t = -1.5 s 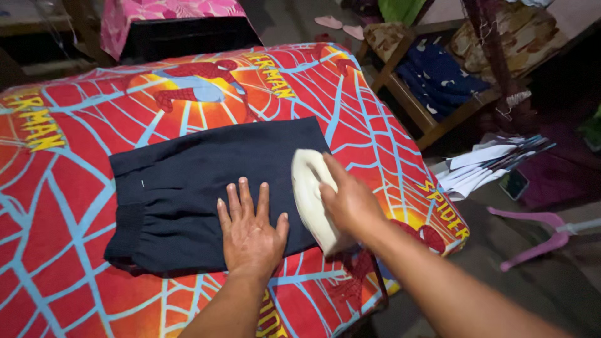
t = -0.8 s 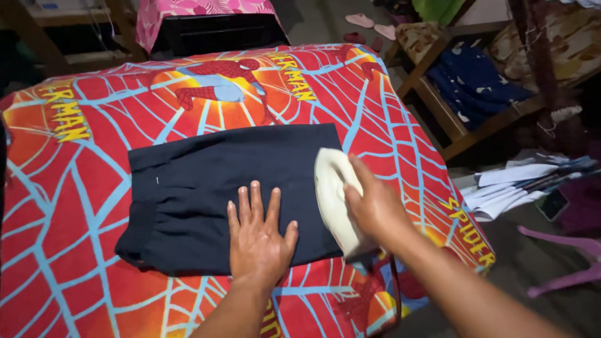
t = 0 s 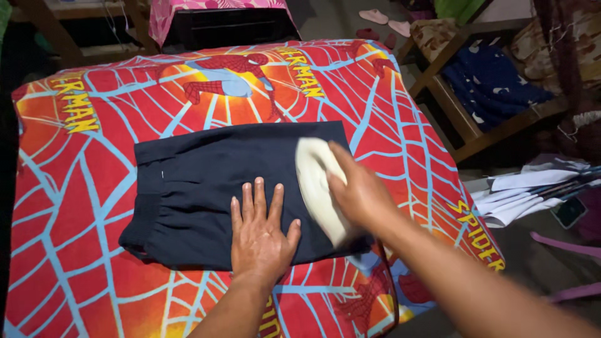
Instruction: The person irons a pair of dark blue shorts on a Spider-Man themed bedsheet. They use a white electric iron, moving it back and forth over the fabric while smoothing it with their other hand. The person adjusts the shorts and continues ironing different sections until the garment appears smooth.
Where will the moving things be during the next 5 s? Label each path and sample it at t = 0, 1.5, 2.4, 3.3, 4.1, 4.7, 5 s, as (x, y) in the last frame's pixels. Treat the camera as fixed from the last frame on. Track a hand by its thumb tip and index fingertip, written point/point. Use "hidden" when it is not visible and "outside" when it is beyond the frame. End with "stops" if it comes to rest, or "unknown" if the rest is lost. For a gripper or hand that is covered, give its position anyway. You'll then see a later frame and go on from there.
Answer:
white electric iron: (324, 191) (333, 238) (311, 267) (230, 277) (272, 248) (272, 235) (331, 236)
left hand: (296, 222)/(277, 184) (240, 260)/(203, 231) (155, 270)/(150, 243) (123, 247)/(115, 229) (198, 269)/(166, 237) (227, 255)/(194, 233) (226, 257)/(189, 235)
right hand: (330, 176)/(335, 144) (348, 237)/(320, 202) (322, 262)/(285, 235) (228, 277)/(197, 240) (276, 244)/(251, 210) (273, 231)/(248, 197) (334, 232)/(310, 196)

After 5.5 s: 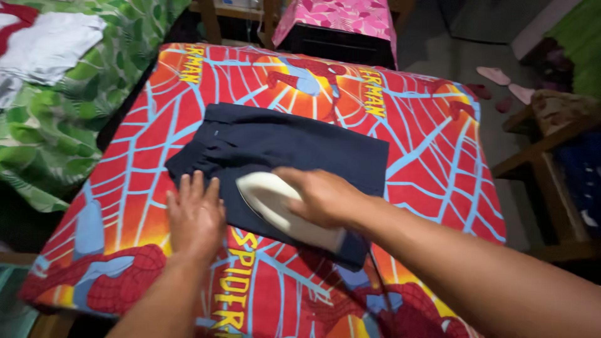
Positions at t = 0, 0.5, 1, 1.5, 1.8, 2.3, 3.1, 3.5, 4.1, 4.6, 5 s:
white electric iron: (288, 209) (260, 235) (298, 244) (301, 241) (314, 234) (344, 192) (339, 149) (368, 152) (385, 148) (466, 135) (477, 158)
left hand: (222, 202)/(214, 176) (191, 190)/(206, 175) (191, 194)/(202, 173) (200, 184)/(204, 166) (214, 189)/(212, 171) (283, 180)/(284, 155) (293, 147)/(286, 115) (295, 146)/(286, 112) (294, 147)/(285, 113) (416, 182)/(408, 166) (450, 201)/(453, 191)
right hand: (290, 207)/(277, 174) (266, 235)/(249, 202) (310, 245)/(293, 206) (312, 242)/(293, 204) (321, 233)/(308, 196) (344, 185)/(344, 153) (339, 141)/(339, 113) (375, 145)/(379, 120) (389, 136)/(396, 115) (462, 151)/(475, 141) (444, 187)/(468, 166)

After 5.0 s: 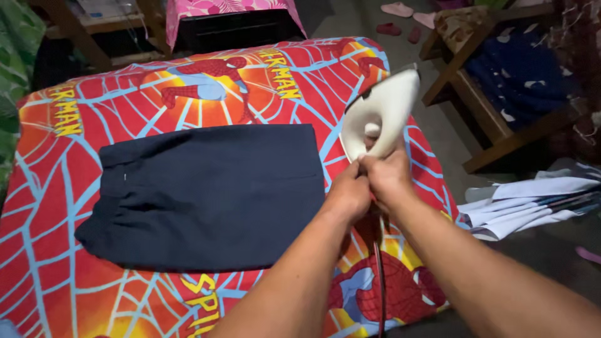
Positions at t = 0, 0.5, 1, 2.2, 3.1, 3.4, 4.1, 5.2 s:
dark blue shorts: (208, 197) (208, 197) (208, 197) (230, 249) (239, 186) (237, 190) (233, 201) (233, 201)
left hand: (367, 171)/(369, 158) (324, 187)/(315, 181) (243, 218)/(233, 221) (119, 226)/(113, 249) (155, 114)/(133, 120) (172, 186)/(171, 191) (184, 244)/(161, 223) (295, 256)/(292, 229)
right hand: (360, 158)/(374, 130) (355, 179)/(360, 179) (284, 139)/(288, 112) (231, 172)/(246, 146) (262, 110)/(275, 113) (286, 162)/(306, 164) (282, 220)/(288, 181) (358, 143)/(370, 135)

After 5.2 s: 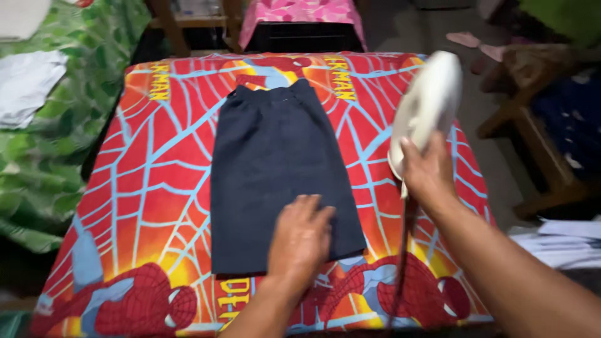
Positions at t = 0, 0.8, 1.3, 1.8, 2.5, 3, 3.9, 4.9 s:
white electric iron: (424, 115) (317, 201) (314, 200) (303, 167) (309, 159) (323, 184) (308, 151) (251, 193)
left hand: (325, 231)/(328, 207) (295, 237)/(287, 204) (296, 235)/(289, 200) (294, 236)/(287, 201) (295, 237)/(288, 200) (295, 238)/(290, 200) (297, 237)/(289, 201) (228, 232)/(219, 204)
right hand: (404, 141)/(416, 137) (313, 197)/(320, 174) (316, 199)/(337, 184) (303, 161)/(310, 126) (308, 152)/(316, 119) (326, 179)/(335, 143) (305, 143)/(311, 110) (243, 186)/(252, 148)

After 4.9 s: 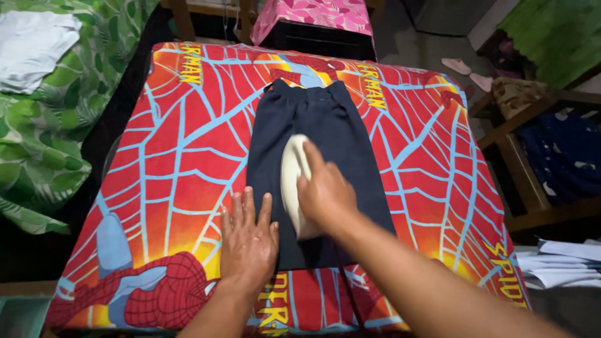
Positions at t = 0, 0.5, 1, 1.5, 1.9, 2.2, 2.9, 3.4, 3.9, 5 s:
white electric iron: (304, 186) (297, 204) (289, 189) (283, 161) (269, 187) (266, 156) (259, 168) (264, 194) (279, 302) (428, 135)
left hand: (276, 224)/(266, 194) (274, 224)/(260, 192) (274, 225)/(260, 193) (269, 232)/(255, 201) (259, 234)/(247, 205) (258, 235)/(246, 206) (255, 237)/(241, 208) (252, 250)/(235, 222) (221, 260)/(209, 230) (401, 190)/(396, 178)
right hand: (299, 179)/(310, 141) (301, 198)/(310, 160) (293, 181)/(300, 143) (281, 149)/(288, 115) (277, 178)/(278, 141) (267, 143)/(270, 109) (259, 151)/(260, 116) (266, 179)/(271, 142) (316, 287)/(286, 241) (407, 166)/(416, 147)

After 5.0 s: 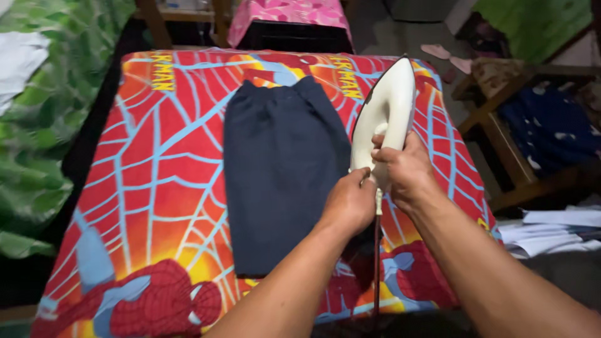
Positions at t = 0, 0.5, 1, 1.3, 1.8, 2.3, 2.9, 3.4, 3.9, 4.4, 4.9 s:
white electric iron: (384, 122) (419, 125) (414, 143) (414, 133) (414, 133) (414, 133) (414, 133) (414, 133) (411, 149) (391, 136) (341, 196)
dark blue shorts: (289, 177) (289, 177) (289, 177) (289, 177) (295, 173) (297, 174) (297, 135) stops
left hand: (369, 178)/(366, 167) (396, 176)/(395, 169) (371, 168)/(369, 165) (361, 161)/(358, 160) (263, 110)/(249, 105) (245, 113)/(227, 120) (252, 87)/(228, 79) (242, 170)/(223, 160) (328, 216)/(327, 181) (321, 218)/(323, 189) (308, 208)/(309, 184)
right hand: (374, 154)/(382, 135) (398, 165)/(405, 150) (392, 183)/(404, 175) (363, 208)/(376, 217) (318, 110)/(334, 104) (317, 106)/(324, 107) (322, 97)/(350, 81) (333, 178)/(335, 153) (388, 181)/(413, 176) (384, 153)/(392, 147) (336, 176)/(346, 147)

